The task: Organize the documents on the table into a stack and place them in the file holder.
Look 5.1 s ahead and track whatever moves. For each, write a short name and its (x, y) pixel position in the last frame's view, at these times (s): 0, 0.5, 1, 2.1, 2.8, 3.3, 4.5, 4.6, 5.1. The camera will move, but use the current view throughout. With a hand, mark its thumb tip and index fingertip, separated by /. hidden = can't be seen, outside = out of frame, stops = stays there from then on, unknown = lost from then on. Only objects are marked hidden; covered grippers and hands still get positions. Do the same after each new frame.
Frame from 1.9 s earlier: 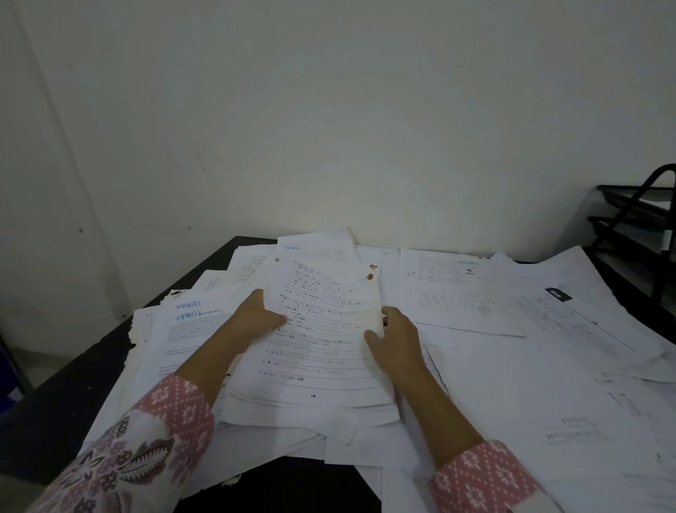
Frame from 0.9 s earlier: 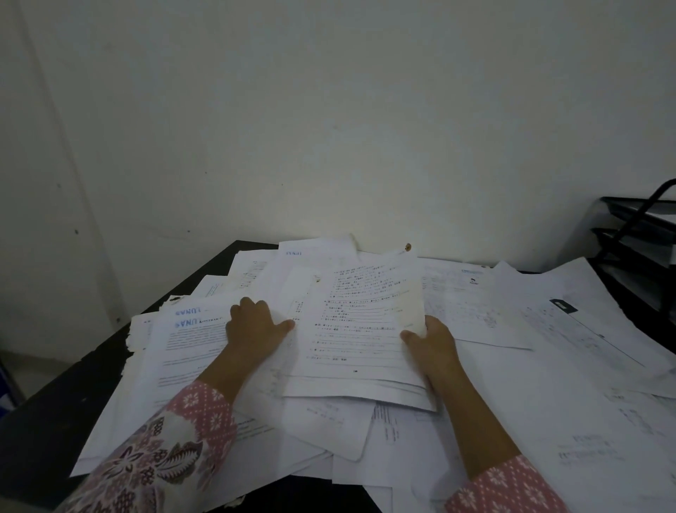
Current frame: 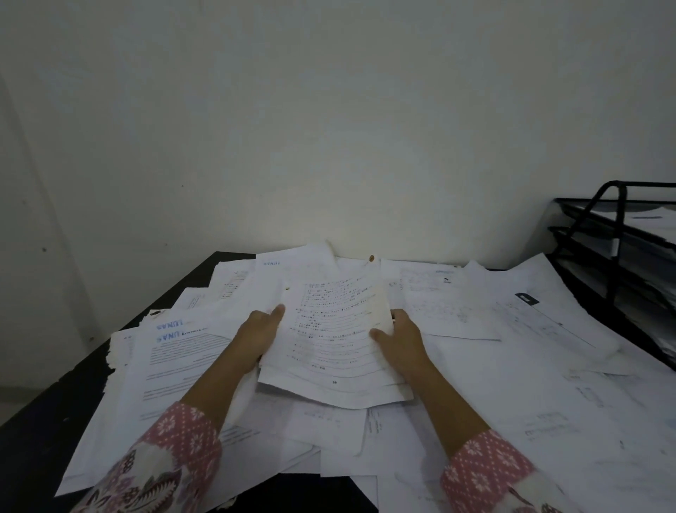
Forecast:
stack of worksheets with a brown stain: (336, 336) (338, 321) (364, 303) (425, 306) (452, 264) (450, 270) (553, 339) (573, 357) outside
left hand: (282, 306)/(273, 315) (296, 321)/(285, 305) (321, 312)/(309, 300) (391, 317)/(381, 298) (404, 246)/(391, 243) (402, 242)/(392, 243) (507, 298)/(492, 280) (529, 314)/(511, 295) (628, 372)/(623, 353)
right hand: (373, 327)/(384, 314) (458, 316)/(487, 315) (477, 323)/(474, 310) (479, 330)/(477, 313) (519, 254)/(522, 252) (522, 259)/(526, 274) (652, 299)/(637, 307) (673, 325)/(657, 322) outside

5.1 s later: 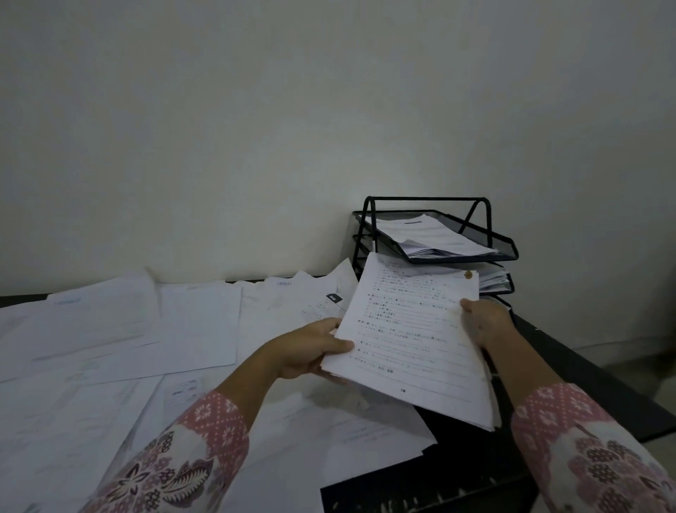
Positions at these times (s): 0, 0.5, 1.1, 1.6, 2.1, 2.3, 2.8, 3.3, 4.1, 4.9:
stack of worksheets with a brown stain: (412, 328) (433, 299) (452, 286) (446, 278) (439, 275) (450, 274) stops
stack of blank-faced white papers: hidden hidden hidden hidden hidden hidden (284, 382) (277, 372) (238, 331) (199, 328)
left hand: (352, 345)/(357, 330) (382, 316)/(391, 304) (413, 285)/(400, 285) (408, 295)/(396, 271) (391, 311)/(387, 284) (347, 329)/(346, 308) (239, 360)/(229, 345) (231, 346)/(230, 352) (180, 338)/(154, 331) (144, 354)/(138, 332)
right hand: (467, 301)/(468, 302) (488, 311)/(484, 316) (478, 302)/(482, 300) (464, 281)/(476, 276) (446, 277)/(457, 273) (405, 282)/(406, 276) (298, 366)/(329, 358) (322, 354)/(321, 357) (282, 337)/(284, 326) (283, 365)/(298, 338)

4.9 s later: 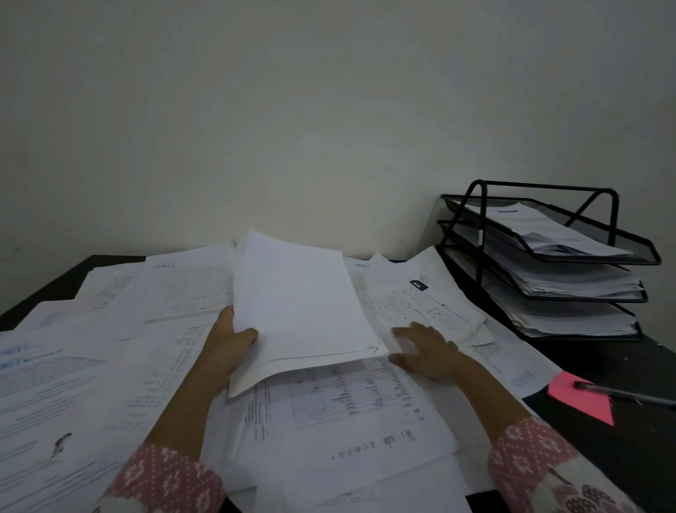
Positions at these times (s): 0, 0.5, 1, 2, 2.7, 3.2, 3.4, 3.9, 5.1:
stack of blank-faced white papers: (299, 307) (298, 310) (300, 310) (322, 336) (332, 363) (330, 372) (335, 369) (371, 333) (383, 268)
left hand: (254, 329)/(244, 305) (254, 330)/(245, 307) (255, 328)/(250, 306) (274, 336)/(276, 316) (291, 362)/(287, 353) (293, 368)/(267, 348) (295, 360)/(263, 342) (314, 323)/(284, 316) (321, 261)/(316, 255)
right hand: (387, 355)/(394, 328) (374, 363)/(397, 356) (450, 333)/(460, 337) (416, 333)/(415, 332) (369, 360)/(396, 340) (380, 357)/(389, 340) (390, 357)/(390, 352) (420, 316)/(415, 303) (422, 275)/(436, 256)

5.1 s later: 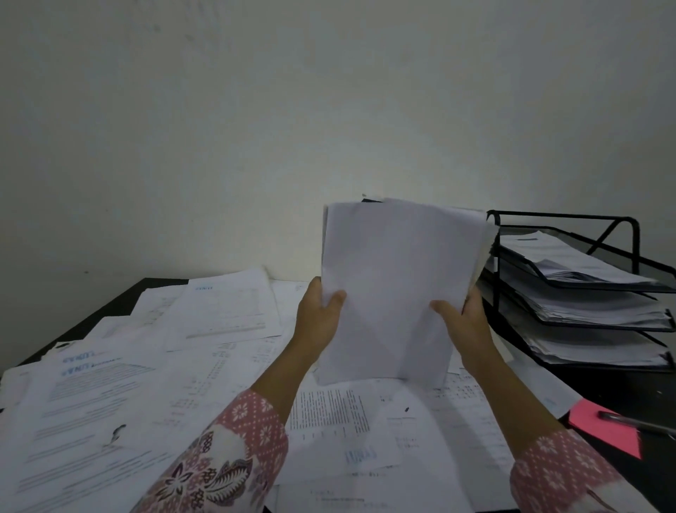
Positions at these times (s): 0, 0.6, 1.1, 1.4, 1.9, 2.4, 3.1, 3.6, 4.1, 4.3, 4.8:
stack of blank-faced white papers: (396, 291) (365, 304) (342, 313) (338, 315) (326, 318) (319, 360) (360, 302) (425, 360) (503, 383) (526, 382) (572, 367)
left hand: (340, 284)/(336, 278) (317, 301)/(310, 298) (213, 321)/(179, 320) (211, 325)/(180, 324) (226, 338)/(218, 318) (276, 364)/(270, 367) (314, 339)/(304, 314) (371, 369)/(379, 351) (465, 396)/(465, 371) (481, 388)/(484, 368) (536, 393)/(538, 370)
right hand: (433, 298)/(446, 281) (396, 320)/(399, 307) (370, 318)/(370, 313) (365, 318)/(365, 313) (356, 322)/(358, 317) (359, 362)/(361, 355) (408, 319)/(404, 311) (495, 351)/(488, 348) (591, 384)/(585, 386) (619, 387)/(610, 390) outside/(657, 390)

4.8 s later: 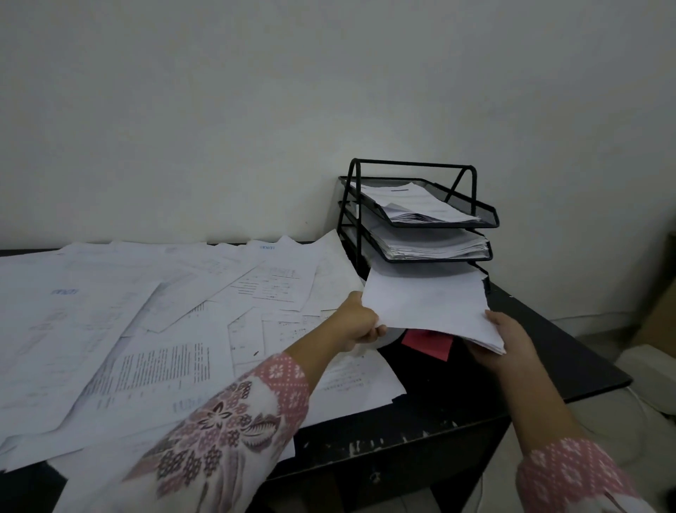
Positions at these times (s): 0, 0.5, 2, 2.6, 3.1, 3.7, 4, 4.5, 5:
stack of blank-faced white papers: (428, 299) (436, 293) (425, 272) stops
stack of papers with printed tables: hidden hidden (193, 288) (193, 288) (193, 288) (189, 275) (190, 268) (233, 251) (120, 307)
left hand: (371, 321)/(377, 302) (386, 293)/(375, 293) (325, 316)/(325, 304) (125, 315)/(134, 304) outside outside outside outside (5, 301)/(8, 320)
right hand: (478, 311)/(465, 306) (451, 320)/(451, 313) (395, 289)/(394, 283) (221, 315)/(226, 315) (173, 346)/(207, 320) (150, 314)/(183, 306) (200, 293)/(198, 296) (250, 280)/(246, 270) (179, 322)/(186, 308)

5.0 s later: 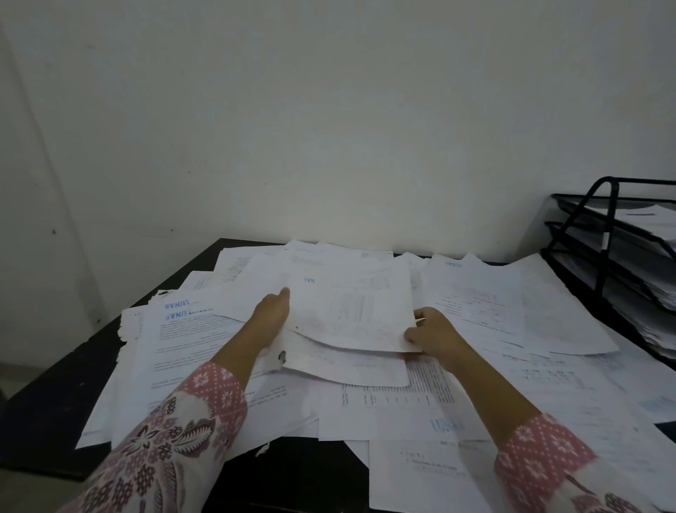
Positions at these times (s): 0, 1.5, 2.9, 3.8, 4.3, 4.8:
stack of papers with printed tables: (351, 307) (401, 287) (345, 297) (270, 267) (302, 264) (327, 267)
white sheet with a blue stamp: hidden hidden hidden (352, 289) (399, 285) (421, 261)
left hand: (285, 288)/(278, 302) (278, 282)/(262, 269) (300, 302)/(290, 281) (235, 303)/(226, 288) (260, 295)/(253, 279) (287, 297)/(280, 283)
right hand: (407, 333)/(407, 319) (433, 301)/(431, 292) (402, 300)/(417, 312) (355, 315)/(382, 304) (434, 294)/(435, 294) (464, 274)/(467, 265)

